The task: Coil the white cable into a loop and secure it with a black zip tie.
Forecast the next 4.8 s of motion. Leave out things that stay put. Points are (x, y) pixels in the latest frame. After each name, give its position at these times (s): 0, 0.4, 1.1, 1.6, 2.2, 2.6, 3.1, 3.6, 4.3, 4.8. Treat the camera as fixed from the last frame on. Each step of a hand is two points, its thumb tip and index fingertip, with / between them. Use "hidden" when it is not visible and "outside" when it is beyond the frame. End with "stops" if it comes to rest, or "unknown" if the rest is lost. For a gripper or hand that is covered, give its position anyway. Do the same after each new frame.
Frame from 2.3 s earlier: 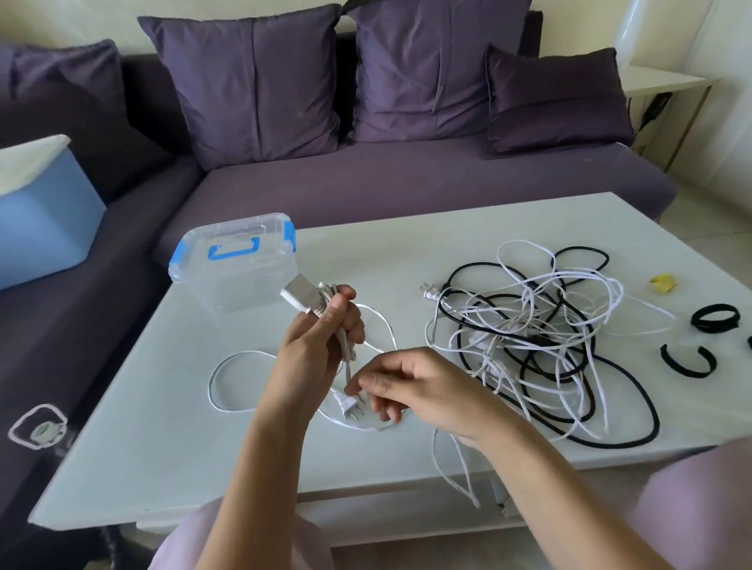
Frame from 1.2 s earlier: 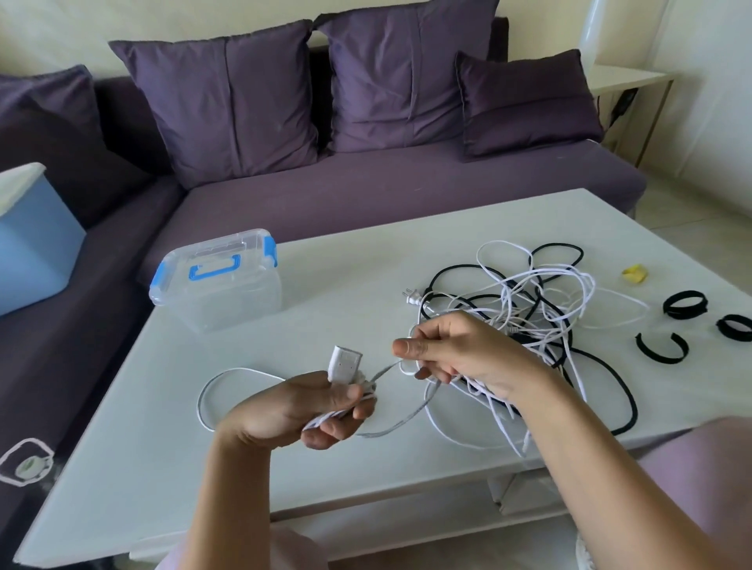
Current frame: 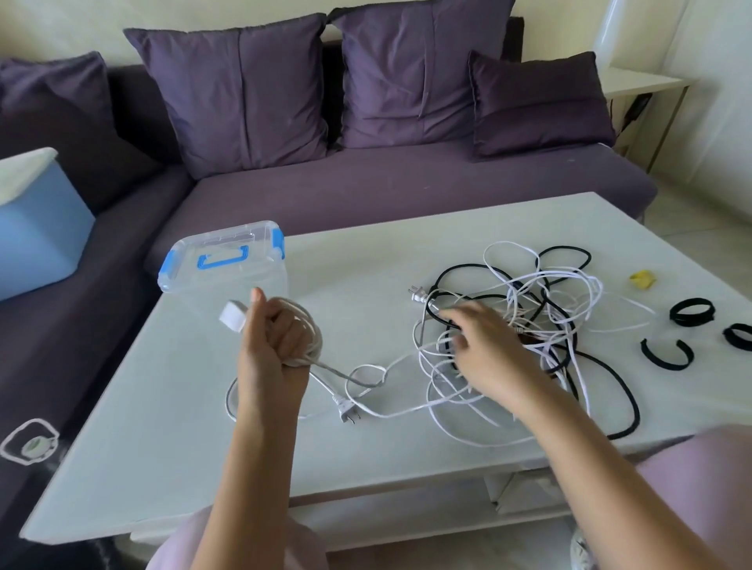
white power cable: (294, 333) (298, 337) (353, 372) (364, 357) (334, 323) (300, 326) (324, 323) (222, 345) (312, 339) (340, 374)
left hand: (266, 291)/(268, 330) (289, 298)/(295, 312) (380, 357)/(396, 389) (376, 313)/(398, 353) (353, 307)/(352, 285) (305, 299)/(303, 286) (341, 311)/(340, 291) (202, 320)/(189, 346) (309, 309)/(317, 316) (328, 315)/(374, 374)
right hand: (452, 333)/(437, 311) (347, 405)/(357, 427) (425, 367)/(428, 368) (363, 402)/(379, 394) (370, 345)/(402, 325) (394, 348)/(408, 350) (388, 332)/(371, 321) (554, 265)/(549, 290) (337, 393)/(332, 428) (424, 297)/(442, 321)

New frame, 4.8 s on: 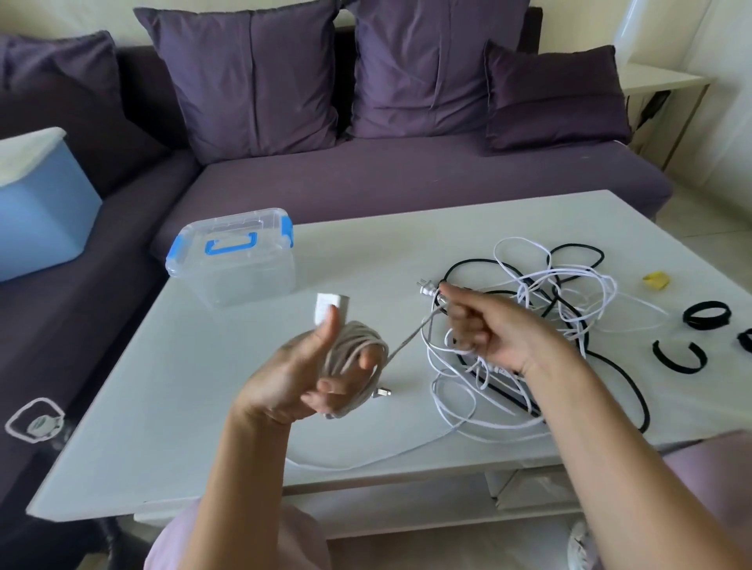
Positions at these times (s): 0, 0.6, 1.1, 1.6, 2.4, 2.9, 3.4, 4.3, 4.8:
white power cable: (350, 364) (348, 343) (327, 356) (364, 364) (339, 340) (353, 373) (357, 362) (353, 360) (367, 382)
left hand: (342, 305)/(386, 366) (349, 289)/(374, 305) (338, 307)/(364, 341) (390, 324)/(417, 372) (344, 289)/(349, 312) (371, 356)/(376, 388) (385, 329)/(391, 368) (361, 305)/(377, 346) (410, 341)/(406, 394)
right hand: (436, 290)/(454, 315) (352, 378)/(346, 407) (420, 377)/(462, 388) (412, 311)/(413, 339) (376, 406)/(376, 434) (453, 350)/(472, 365) (484, 282)/(474, 314) (430, 394)/(459, 418) (476, 306)/(457, 326)

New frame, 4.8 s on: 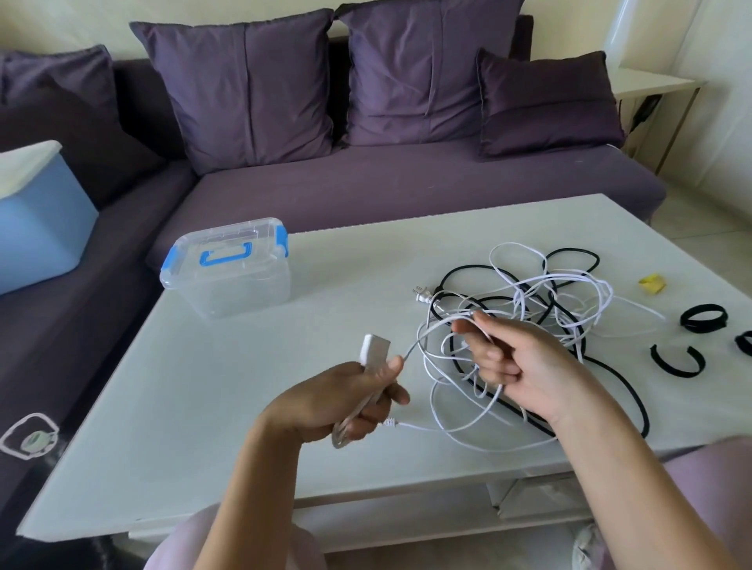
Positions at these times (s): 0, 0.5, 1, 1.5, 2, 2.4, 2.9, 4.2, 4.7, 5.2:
white power cable: (362, 394) (353, 359) (344, 366) (355, 412) (381, 375) (375, 369) (417, 420) (576, 336) (556, 348) (459, 358)
black cable tie strap: (678, 365) (678, 365) (678, 365) (678, 365) (678, 365) (678, 365) (678, 365) hidden (656, 347) (540, 345)
left hand: (404, 351)/(402, 405) (354, 308)/(377, 332) (352, 321)/(379, 336) (388, 375)/(385, 418) (396, 319)/(410, 378) (397, 343)/(387, 356) (448, 419)/(443, 422) (584, 303)/(566, 332) (545, 314)/(547, 345) (465, 323)/(446, 351)
right hand: (470, 314)/(452, 335) (380, 389)/(362, 405) (392, 419)/(391, 441) (436, 361)/(461, 384) (397, 346)/(402, 359) (372, 381)/(373, 363) (410, 360)/(399, 354) (607, 262)/(598, 284) (679, 348)/(673, 350) (519, 352)/(508, 354)

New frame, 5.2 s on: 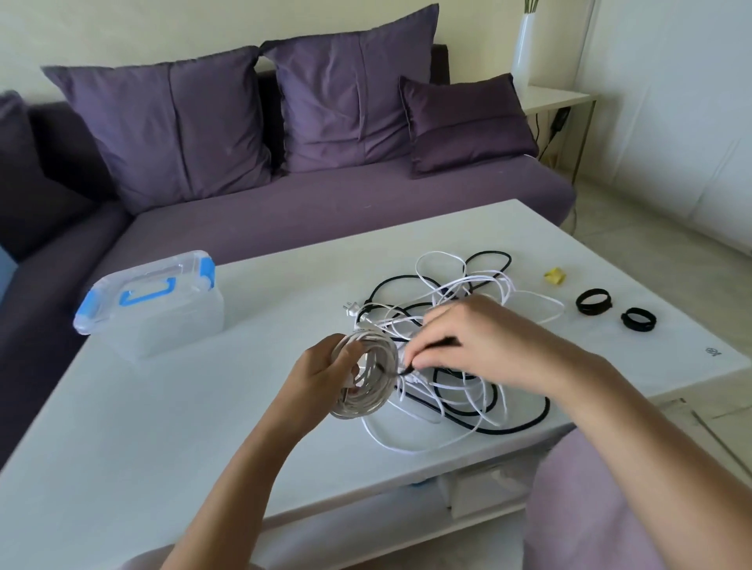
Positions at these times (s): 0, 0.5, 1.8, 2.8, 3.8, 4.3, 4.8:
white power cable: (364, 374) (357, 405) (333, 376) (339, 392) (330, 402) (319, 404) (282, 384)
black cable tie strap: (425, 353) (375, 367) (345, 346) (341, 358) (328, 363) (317, 360) (280, 355)
left hand: (364, 339)/(356, 368) (355, 370)/(344, 396) (331, 341)/(323, 338) (339, 354)/(339, 349) (316, 360)/(310, 363) (301, 346)/(297, 359) (236, 329)/(244, 347)
right hand: (411, 361)/(402, 364) (373, 380)/(368, 371) (346, 353)/(354, 347) (340, 350)/(339, 338) (316, 350)/(328, 325) (288, 329)/(326, 355) (257, 325)/(274, 373)

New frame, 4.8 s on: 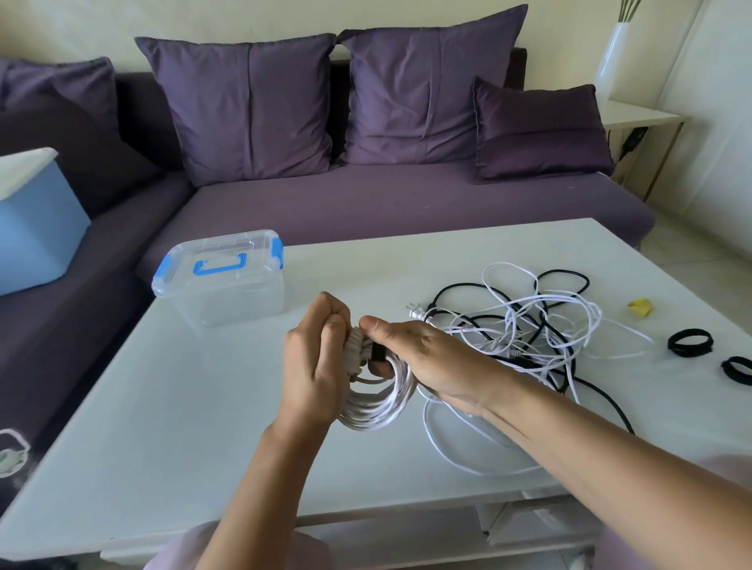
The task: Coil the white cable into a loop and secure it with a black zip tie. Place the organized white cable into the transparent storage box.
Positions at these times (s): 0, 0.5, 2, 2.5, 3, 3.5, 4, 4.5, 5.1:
white power cable: (374, 382) (338, 378) (334, 371) (334, 371) (334, 371) (334, 371) (337, 370) (337, 374) (342, 369)
black cable tie strap: (378, 351) (344, 352) (339, 355) (339, 355) (339, 355) (339, 355) (339, 355) (337, 348) (335, 335)
clear box lid with blue handle: (219, 262) (219, 262) (219, 256) (210, 223) (198, 352) (186, 417) stops
left hand: (334, 317)/(340, 337) (325, 345)/(327, 357) (202, 266)/(179, 288) (164, 238)/(165, 245) (129, 336)/(134, 343) (138, 401)/(131, 394) (343, 373)/(338, 335) (347, 364)/(331, 350) (342, 351)/(334, 336)
right hand: (359, 317)/(372, 370) (328, 333)/(354, 355) (276, 251)/(288, 267) (267, 230)/(281, 240) (309, 289)/(328, 272) (347, 327)/(352, 316) (375, 346)/(347, 332) (371, 352)/(345, 345) (363, 332)/(356, 346)

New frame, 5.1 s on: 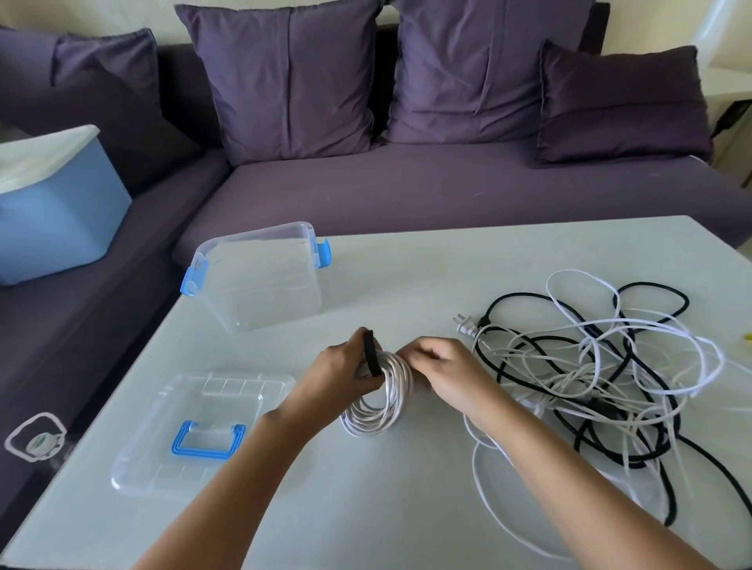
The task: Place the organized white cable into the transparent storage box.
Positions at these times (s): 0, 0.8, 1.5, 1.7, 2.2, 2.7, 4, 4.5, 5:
white power cable: (377, 395) (382, 423) (400, 464) (394, 470) (392, 490) (385, 497) (400, 499) (398, 501) (409, 492)
black cable tie strap: (371, 354) (393, 371) (409, 388) (421, 383) (434, 423) (428, 426) (424, 437) (406, 414) hidden
left hand: (379, 373)/(370, 355) (375, 397)/(363, 360) (412, 436)/(397, 378) (409, 441)/(419, 380) (411, 453)/(414, 422) (409, 459)/(410, 434) (418, 455)/(411, 417) (427, 449)/(390, 419) (437, 467)/(394, 435)
right hand: (404, 354)/(395, 371) (369, 412)/(388, 369) (391, 436)/(395, 398) (403, 425)/(399, 407) (410, 442)/(407, 423) (408, 453)/(410, 428) (413, 426)/(437, 408) (410, 394)/(434, 447) (396, 366)/(434, 440)

